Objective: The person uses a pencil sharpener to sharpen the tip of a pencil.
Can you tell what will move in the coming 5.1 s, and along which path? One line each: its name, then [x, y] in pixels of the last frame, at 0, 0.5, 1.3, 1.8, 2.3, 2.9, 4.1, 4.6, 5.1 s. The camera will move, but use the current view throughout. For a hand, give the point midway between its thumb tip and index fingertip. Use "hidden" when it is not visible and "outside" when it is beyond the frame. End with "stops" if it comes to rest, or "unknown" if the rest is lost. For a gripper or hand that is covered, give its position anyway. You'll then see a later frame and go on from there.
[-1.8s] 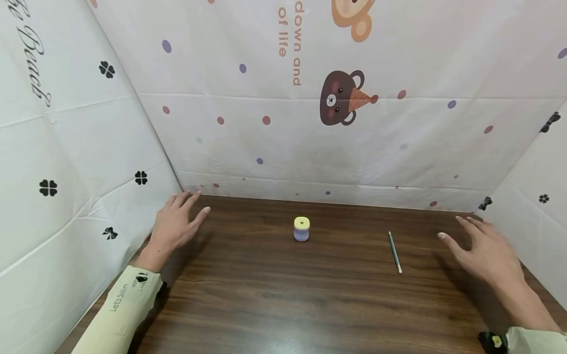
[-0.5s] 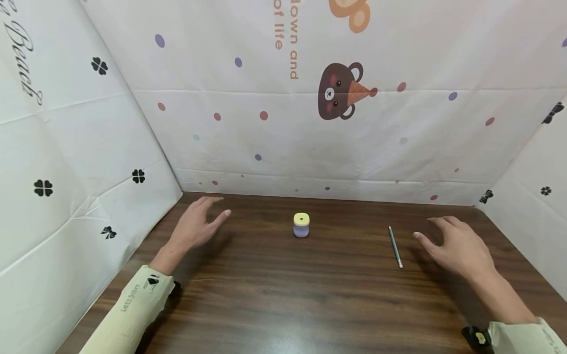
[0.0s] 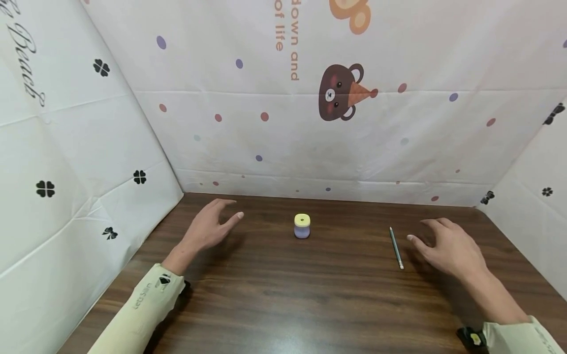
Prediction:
purple pencil sharpener with yellow top: [302, 226] [302, 226] [302, 226] [302, 226] [302, 226] [303, 226] [301, 228] [308, 235] [314, 244]
teal pencil: [396, 248] [396, 248] [396, 248] [396, 248] [393, 247] [391, 245] [370, 236] [354, 238] [347, 243]
left hand: [239, 208] [259, 208] [281, 214] [294, 221] [303, 225] [304, 227] [306, 230] [315, 239] [322, 246]
right hand: [421, 231] [417, 231] [401, 241] [400, 245] [399, 248] [393, 250] [376, 240] [360, 241] [353, 244]

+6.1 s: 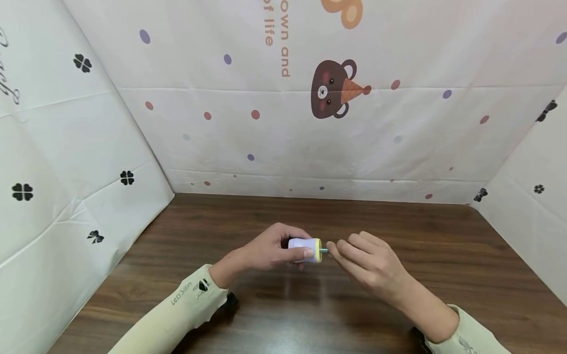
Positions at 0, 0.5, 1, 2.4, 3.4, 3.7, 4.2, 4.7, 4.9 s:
teal pencil: [335, 252] [334, 252] [339, 255] [334, 242] [340, 259] [342, 262] [336, 248] [333, 252] [332, 252]
right hand: [336, 248] [330, 254] [331, 263] [334, 239] [336, 268] [340, 270] [329, 256] [332, 247] [333, 247]

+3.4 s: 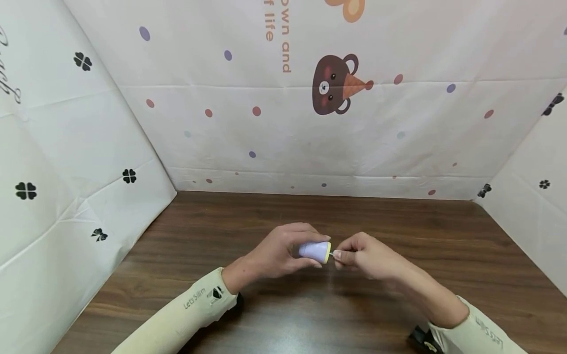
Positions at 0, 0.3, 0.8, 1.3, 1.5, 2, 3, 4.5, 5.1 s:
right hand: [338, 265] [342, 267] [331, 253] [334, 245] [336, 244] [333, 269] [332, 255] [334, 265] [334, 264]

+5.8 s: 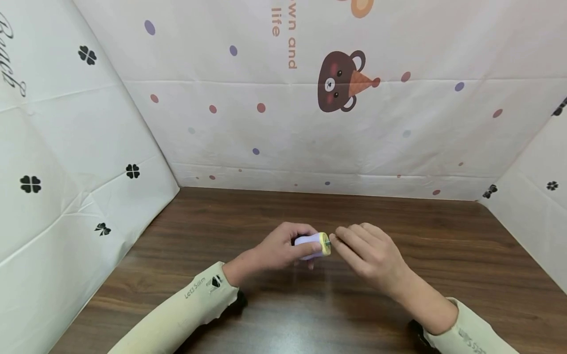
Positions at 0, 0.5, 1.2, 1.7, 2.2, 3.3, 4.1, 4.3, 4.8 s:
purple pencil sharpener with yellow top: [313, 245] [311, 243] [320, 258] [316, 251] [309, 240] [310, 252] stops
teal pencil: [339, 242] [338, 246] [346, 265] [345, 260] [339, 243] [340, 257] [337, 248] [337, 250] [336, 253]
left hand: [325, 250] [325, 252] [330, 261] [328, 255] [321, 248] [325, 262] [323, 253] stops
right hand: [338, 239] [337, 246] [339, 270] [342, 266] [333, 246] [341, 268] [335, 256] [340, 246] [333, 264]

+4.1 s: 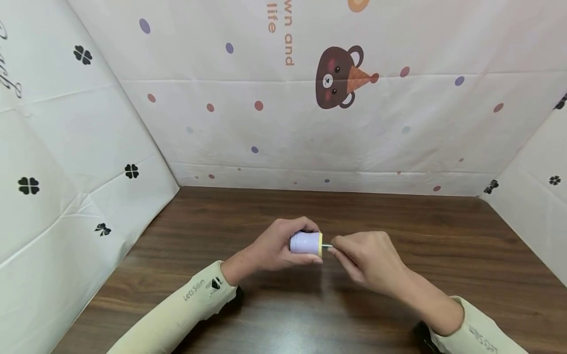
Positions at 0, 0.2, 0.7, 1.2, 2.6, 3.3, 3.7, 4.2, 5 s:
purple pencil sharpener with yellow top: [307, 244] [307, 245] [306, 248] [308, 249] [311, 253] [307, 247] [309, 250] [313, 258] [308, 249]
teal pencil: [336, 247] [336, 249] [335, 251] [337, 253] [339, 257] [333, 251] [336, 253] [339, 262] [334, 252]
left hand: [322, 251] [322, 252] [322, 255] [324, 256] [325, 259] [322, 254] [325, 258] [327, 263] [324, 256]
right hand: [333, 255] [338, 245] [332, 263] [335, 265] [333, 266] [336, 249] [337, 260] [337, 268] [336, 253]

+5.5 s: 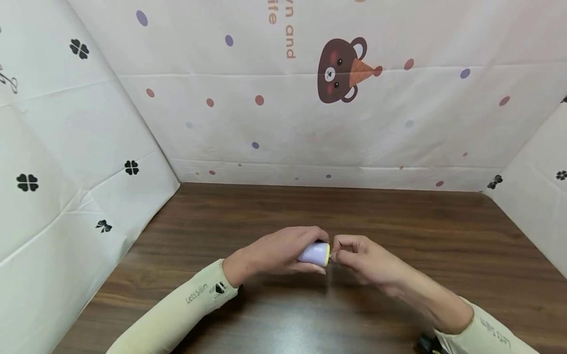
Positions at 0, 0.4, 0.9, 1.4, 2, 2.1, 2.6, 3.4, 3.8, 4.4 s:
purple pencil sharpener with yellow top: [315, 254] [309, 242] [309, 245] [320, 256] [308, 237] [307, 239] [309, 244] [317, 258] [309, 244] [309, 249]
teal pencil: [341, 258] [335, 246] [336, 249] [343, 255] [335, 237] [335, 241] [336, 243] [339, 256] [337, 245] [335, 249]
left hand: [328, 259] [325, 250] [325, 253] [327, 245] [324, 243] [324, 246] [323, 250] [322, 250] [324, 251] [323, 254]
right hand: [337, 264] [337, 249] [337, 254] [344, 256] [333, 241] [335, 238] [337, 241] [337, 261] [333, 253] [335, 249]

